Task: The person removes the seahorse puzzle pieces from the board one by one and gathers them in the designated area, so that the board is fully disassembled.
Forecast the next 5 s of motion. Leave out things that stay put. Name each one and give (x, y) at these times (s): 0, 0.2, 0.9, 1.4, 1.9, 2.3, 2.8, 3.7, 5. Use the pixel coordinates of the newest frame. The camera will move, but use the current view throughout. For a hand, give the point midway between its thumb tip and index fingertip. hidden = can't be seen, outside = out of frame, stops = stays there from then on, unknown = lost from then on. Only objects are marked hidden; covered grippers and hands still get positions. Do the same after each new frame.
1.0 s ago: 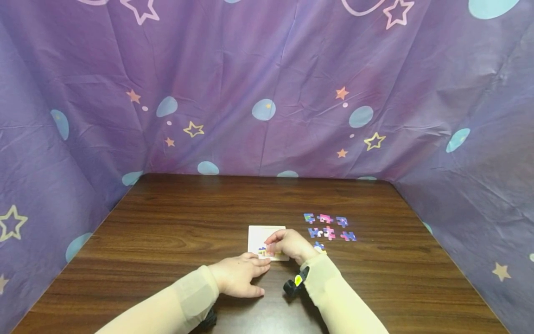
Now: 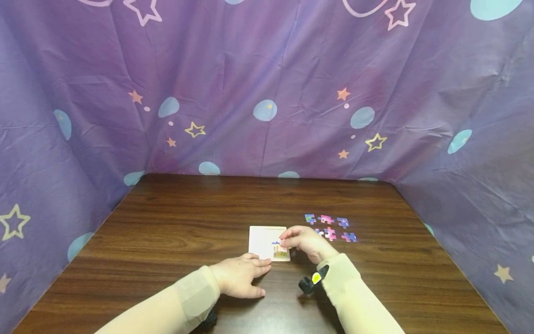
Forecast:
pink and peach puzzle piece: (280, 246) (292, 246) (335, 246) (339, 251) stops
right hand: (288, 240) (298, 239) (340, 240) (344, 245) (344, 246) (345, 246) (334, 238) (284, 246) (286, 247)

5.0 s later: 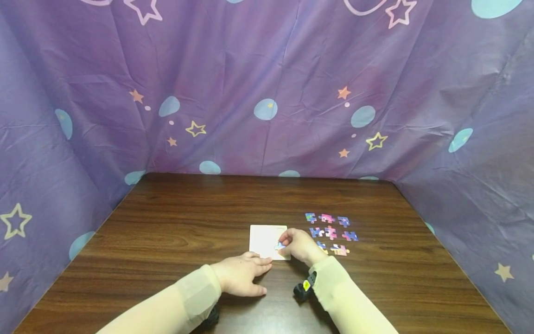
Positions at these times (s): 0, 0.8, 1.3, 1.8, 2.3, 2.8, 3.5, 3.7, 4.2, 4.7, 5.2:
blue and yellow corner puzzle piece: (281, 249) (281, 248) (281, 248) (281, 248) (279, 248) (279, 247) (295, 244) (305, 242) (327, 241) (342, 242) (353, 243)
right hand: (286, 246) (286, 246) (286, 245) (287, 244) (285, 242) (286, 240) (302, 236) (310, 235) (331, 235) (346, 234) (357, 237)

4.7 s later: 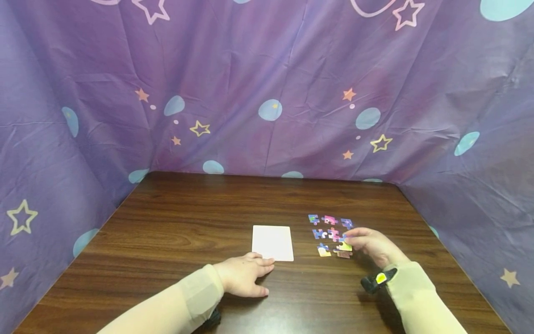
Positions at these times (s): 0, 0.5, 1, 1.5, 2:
blue and yellow corner puzzle piece: (345, 244) (356, 245) (365, 251) (363, 252) hidden
right hand: (349, 236) (361, 239) (368, 245) (369, 248) unknown

